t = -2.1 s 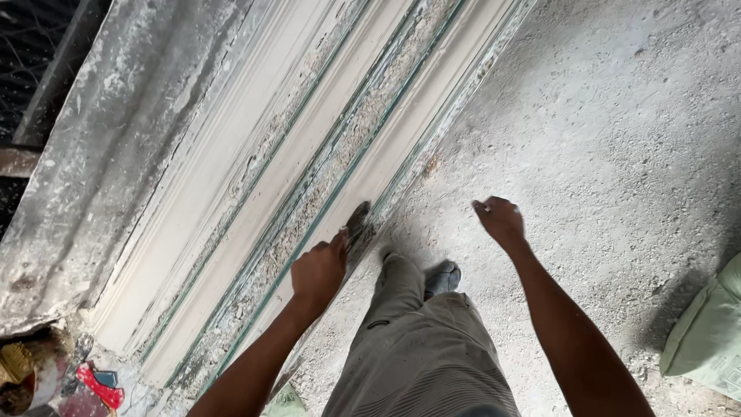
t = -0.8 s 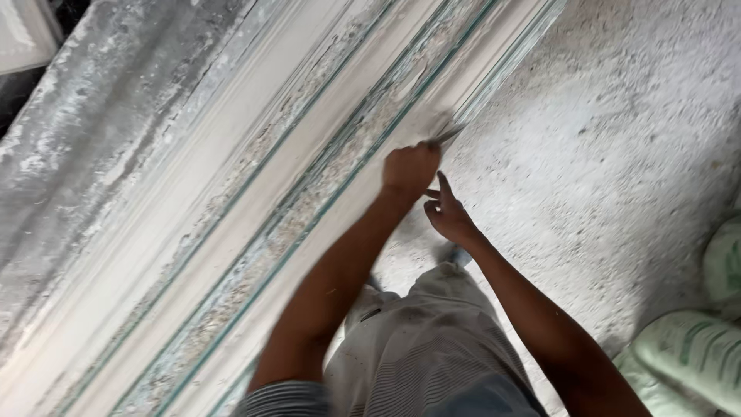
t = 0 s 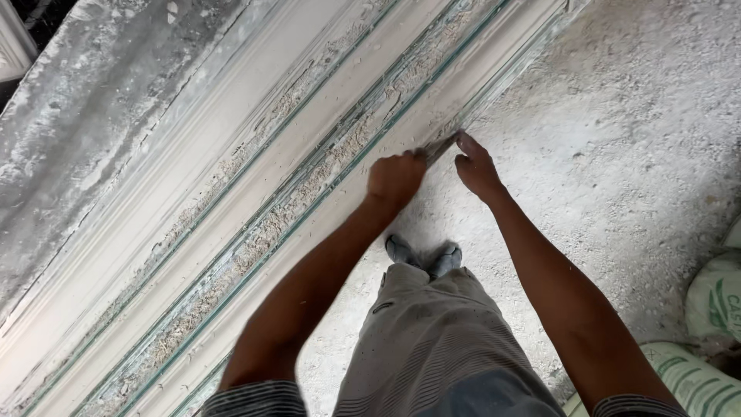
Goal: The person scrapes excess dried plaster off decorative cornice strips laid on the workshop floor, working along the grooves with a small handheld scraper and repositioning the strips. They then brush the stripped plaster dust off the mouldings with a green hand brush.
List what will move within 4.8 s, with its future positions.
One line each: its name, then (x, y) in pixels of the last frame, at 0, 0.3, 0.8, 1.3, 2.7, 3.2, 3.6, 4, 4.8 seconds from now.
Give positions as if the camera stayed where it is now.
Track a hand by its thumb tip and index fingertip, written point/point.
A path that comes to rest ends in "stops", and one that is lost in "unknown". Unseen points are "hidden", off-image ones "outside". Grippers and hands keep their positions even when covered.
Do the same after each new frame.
metal scraper with purple handle: (431, 152) (354, 216) (429, 140) (444, 122) (509, 63) (513, 56) (485, 98) (562, 17) outside
left hand: (417, 165)/(416, 157) (341, 232)/(343, 217) (409, 154)/(419, 137) (441, 136)/(438, 122) (491, 83)/(497, 62) (505, 71)/(502, 64) (463, 117)/(481, 86) (559, 36)/(562, 6) outside
right hand: (449, 145)/(451, 111) (450, 148)/(457, 112) (473, 149)/(471, 126) (523, 121)/(527, 123) (554, 32)/outside (554, 35)/outside (597, 1)/outside outside outside

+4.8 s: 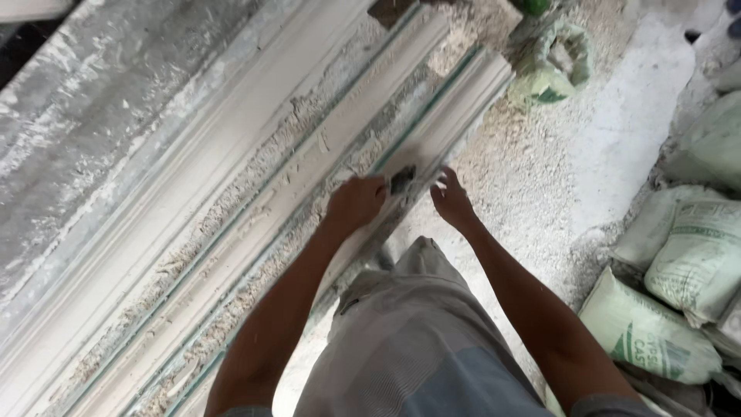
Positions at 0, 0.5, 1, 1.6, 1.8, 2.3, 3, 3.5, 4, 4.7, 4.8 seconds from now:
metal scraper with purple handle: (395, 183) (398, 198) (396, 207) (395, 213) (393, 214) (396, 214) (432, 177) (440, 161) (466, 132) (518, 72) (516, 75)
left hand: (388, 191)/(383, 195) (385, 208)/(386, 202) (389, 231)/(385, 214) (374, 238)/(378, 215) (382, 240)/(386, 215) (376, 244)/(384, 216) (415, 203)/(416, 182) (432, 181)/(434, 160) (458, 144)/(457, 129) (516, 86)/(504, 86) (513, 82)/(504, 79)
right hand: (427, 181)/(438, 155) (436, 181)/(444, 155) (439, 172)/(449, 140) (470, 147)/(475, 125) (473, 135)/(480, 115) (469, 107)/(462, 110) (467, 114)/(464, 110) (495, 99)/(464, 109) (512, 78)/(475, 82) (524, 72)/(482, 66) (524, 77)/(481, 73)

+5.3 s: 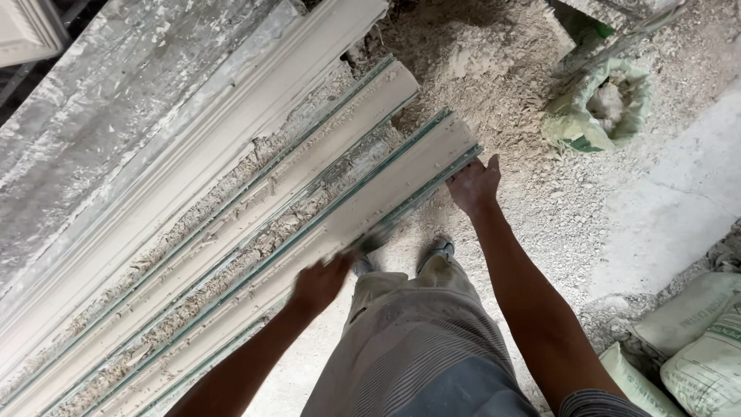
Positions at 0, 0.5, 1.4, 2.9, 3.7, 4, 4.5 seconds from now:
metal scraper with purple handle: (365, 247) (427, 166) (410, 161) (357, 250) (255, 347) (226, 394) outside
left hand: (355, 259)/(365, 234) (421, 174)/(422, 150) (406, 168)/(400, 151) (359, 274)/(357, 269) (259, 365)/(268, 348) (236, 403)/(236, 390) outside
right hand: (501, 145)/(455, 131) (508, 143)/(452, 132) (490, 134)/(453, 125) (413, 238)/(413, 236) (298, 336)/(309, 330) (253, 388)/(261, 381) outside

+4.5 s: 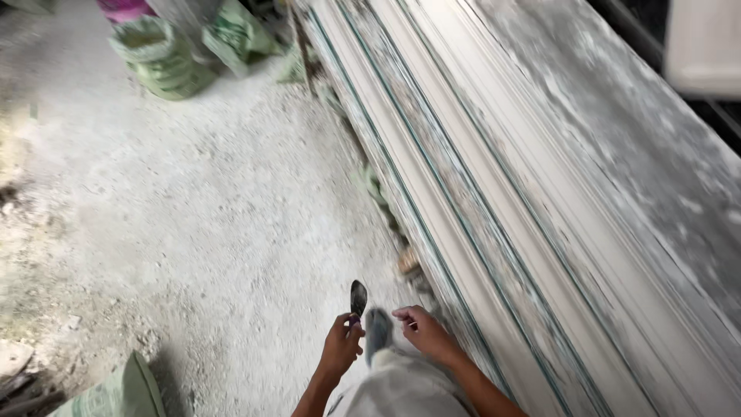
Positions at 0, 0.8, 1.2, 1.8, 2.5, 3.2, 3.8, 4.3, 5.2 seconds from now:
metal scraper with purple handle: (357, 307) (282, 147) (319, 54) (350, 45) (373, 26) (386, 17) (396, 15) (364, 16) outside
left hand: (358, 322)/(356, 313) (285, 162)/(285, 160) (317, 75)/(319, 64) (342, 68)/(349, 58) (359, 42)/(361, 43) (370, 27)/(377, 29) (385, 25)/(397, 23) (352, 19)/(351, 34) outside
right hand: (397, 318)/(390, 309) (346, 165)/(339, 165) (381, 97)/(380, 97) (422, 62)/(434, 67) (430, 82)/(425, 108) (427, 86)/(422, 111) (429, 86)/(419, 114) (378, 101)/(410, 101) (467, 72)/(468, 75)

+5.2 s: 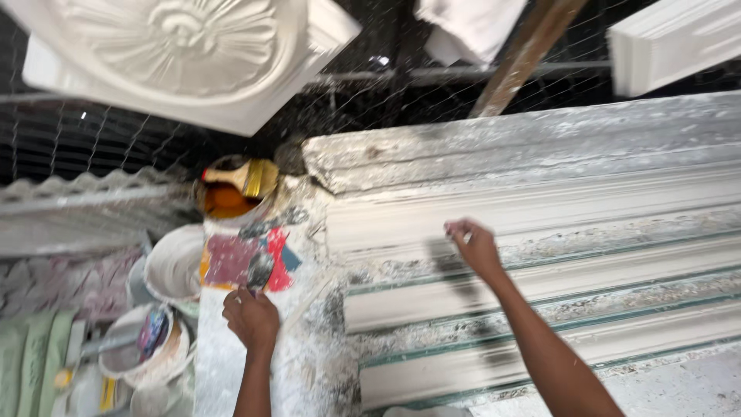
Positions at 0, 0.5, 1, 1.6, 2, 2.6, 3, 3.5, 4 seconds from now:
metal scraper with purple handle: (254, 281) (242, 292) stops
green hand brush: hidden outside (418, 249) (300, 275) (303, 318) (268, 349) (315, 357) (208, 383) (299, 364)
left hand: (260, 290)/(246, 283) (349, 211)/(340, 193) (385, 292)/(366, 268) (300, 279)/(299, 300) (292, 314)/(292, 324) (258, 355)/(272, 368) (307, 363)/(320, 376) (196, 382)/(202, 392) (289, 369)/(298, 384)
right hand: (452, 229)/(448, 227) outside (449, 210)/(434, 213) (386, 298)/(380, 282) (356, 274)/(337, 259) (326, 295)/(320, 293) (311, 306)/(300, 306) (317, 321)/(306, 322) (346, 322)/(330, 322)

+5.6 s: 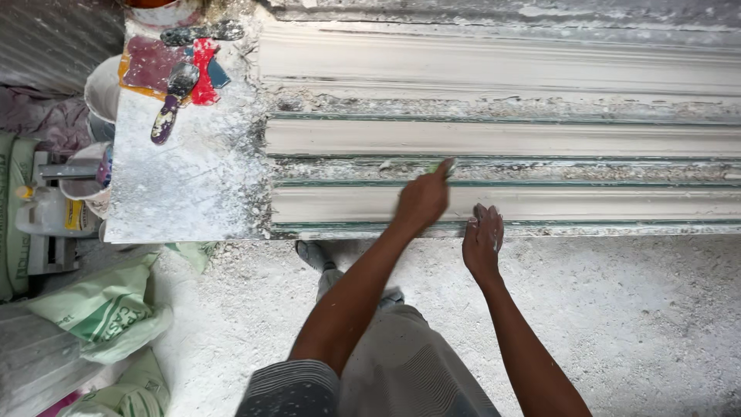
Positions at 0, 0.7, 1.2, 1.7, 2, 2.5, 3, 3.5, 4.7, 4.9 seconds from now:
green hand brush: (441, 169) (457, 239) (288, 189) (239, 175) (408, 191) (281, 110) (346, 125) (328, 133) (462, 134) (474, 140)
left hand: (434, 178)/(434, 155) (450, 253)/(434, 223) (281, 175)/(294, 183) (249, 172)/(245, 170) (394, 187)/(379, 162) (290, 122)/(275, 101) (351, 126)/(328, 117) (322, 111)/(322, 125) (452, 123)/(420, 114) (461, 139)/(443, 123)
right hand: (472, 219)/(478, 204) (483, 235)/(467, 234) (473, 243)/(462, 250) (504, 221)/(501, 217) (456, 181)/(450, 173) (445, 174)/(449, 155) (494, 179)/(495, 158) (522, 152)/(523, 137) (543, 130)/(540, 121) (561, 138)/(557, 122)

